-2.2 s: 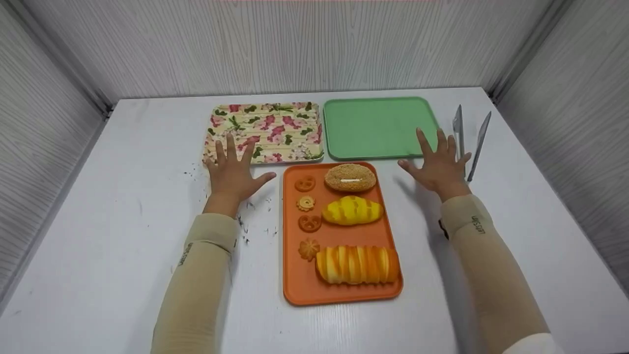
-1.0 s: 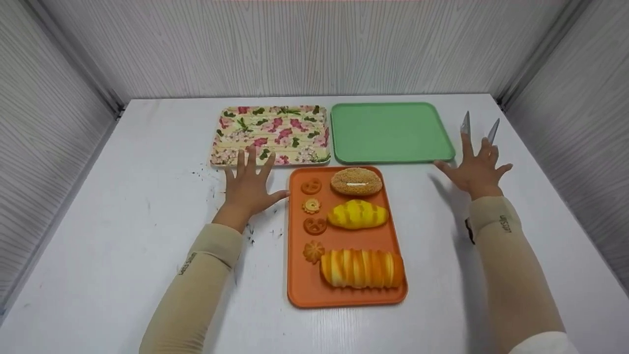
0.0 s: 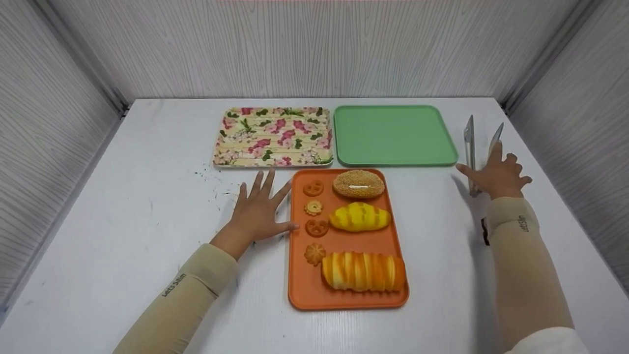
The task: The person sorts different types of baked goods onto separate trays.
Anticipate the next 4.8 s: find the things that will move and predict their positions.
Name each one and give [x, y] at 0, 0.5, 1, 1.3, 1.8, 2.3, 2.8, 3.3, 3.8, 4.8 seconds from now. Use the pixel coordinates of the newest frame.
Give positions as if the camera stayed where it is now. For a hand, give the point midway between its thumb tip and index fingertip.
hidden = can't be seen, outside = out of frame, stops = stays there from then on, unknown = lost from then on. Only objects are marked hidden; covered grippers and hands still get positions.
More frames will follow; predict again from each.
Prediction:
metal tongs: [481, 151] [481, 151] [481, 153] [482, 152] [482, 151] [485, 151] [490, 145] [483, 136] [456, 138] [411, 170]
right hand: [473, 148] [478, 150] [480, 150] [478, 150] [481, 150] [484, 148] [491, 142] [483, 138] [457, 141] [420, 175]

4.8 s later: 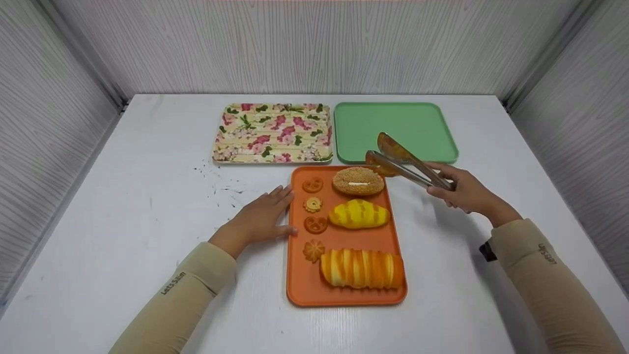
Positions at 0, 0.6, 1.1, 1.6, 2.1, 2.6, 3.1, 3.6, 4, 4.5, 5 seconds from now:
metal tongs: [410, 167] [401, 180] [397, 185] [396, 184] [397, 171] [402, 149] [413, 134] [425, 130] [437, 130] [444, 132] [446, 136]
oval sesame bun: [358, 182] [358, 182] [358, 182] [357, 181] [356, 167] [368, 140] [385, 122] [403, 116] [419, 116] [429, 119] [430, 124]
right hand: [420, 173] [414, 184] [410, 189] [410, 187] [410, 177] [413, 157] [420, 140] [433, 135] [442, 135] [448, 136] [449, 139]

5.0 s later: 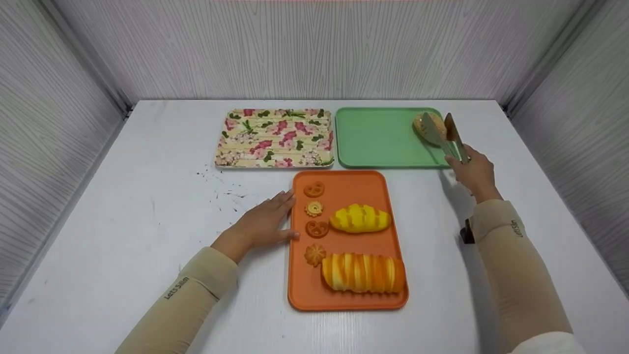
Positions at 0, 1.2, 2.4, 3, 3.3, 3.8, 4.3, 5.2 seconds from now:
metal tongs: [446, 141] [446, 140] [407, 190] [404, 210] [401, 216] [399, 215] [402, 199] [422, 159]
yellow croissant: [360, 219] [360, 219] [360, 219] [360, 219] [360, 219] [360, 218] [363, 198] [388, 144]
right hand: [449, 144] [452, 146] [419, 195] [417, 211] [414, 216] [413, 216] [418, 204] [429, 166]

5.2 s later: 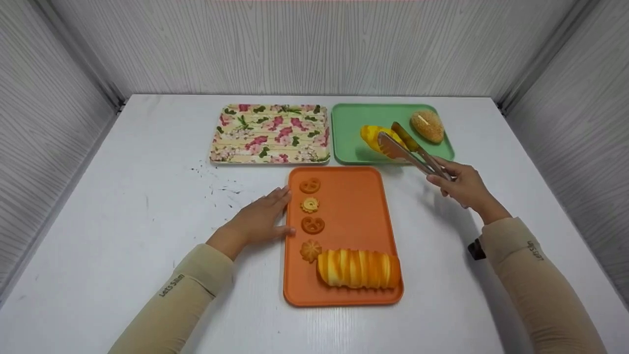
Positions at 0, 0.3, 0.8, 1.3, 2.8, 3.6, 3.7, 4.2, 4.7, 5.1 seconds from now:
metal tongs: [418, 155] [421, 152] [428, 151] [431, 154] [430, 148] [410, 191] [408, 198] [409, 224] [411, 244] [411, 255]
yellow croissant: [384, 141] [391, 138] [403, 136] [407, 139] stops
right hand: [424, 162] [427, 159] [436, 155] [439, 157] [439, 157] [425, 198] [424, 204] [425, 225] [429, 242] [430, 249]

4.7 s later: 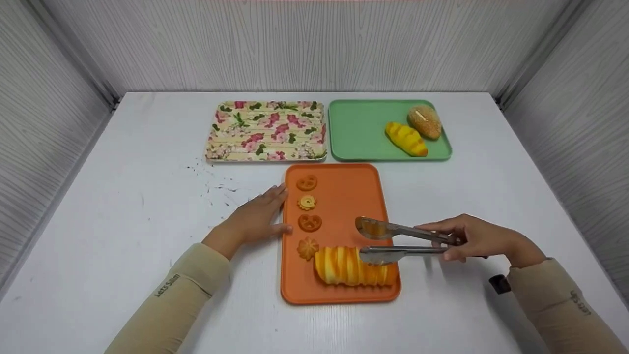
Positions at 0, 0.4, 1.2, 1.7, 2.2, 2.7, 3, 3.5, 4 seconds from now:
metal tongs: [408, 241] [409, 251] [405, 252] [400, 223] [394, 189] [397, 158] [394, 146] [389, 135] [387, 133]
long striped bread loaf: [356, 266] [356, 266] [355, 266] [350, 230] [349, 187] [358, 148] [359, 134] [362, 120] [365, 119]
right hand: [426, 238] [427, 246] [422, 246] [418, 223] [411, 194] [408, 165] [402, 153] [394, 140] [391, 136]

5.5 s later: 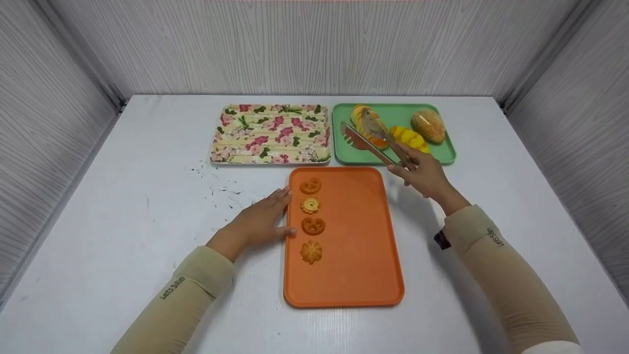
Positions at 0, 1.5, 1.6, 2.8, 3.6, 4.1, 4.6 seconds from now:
metal tongs: [380, 145] [348, 180] [346, 180] [339, 182] [339, 162] [334, 153] [333, 153]
brown pretzel-shaped cookie: [311, 186] [311, 186] [311, 186] [309, 184] [311, 163] [313, 150] [314, 151]
right hand: [387, 148] [358, 179] [357, 181] [351, 188] [347, 164] [342, 156] [340, 155]

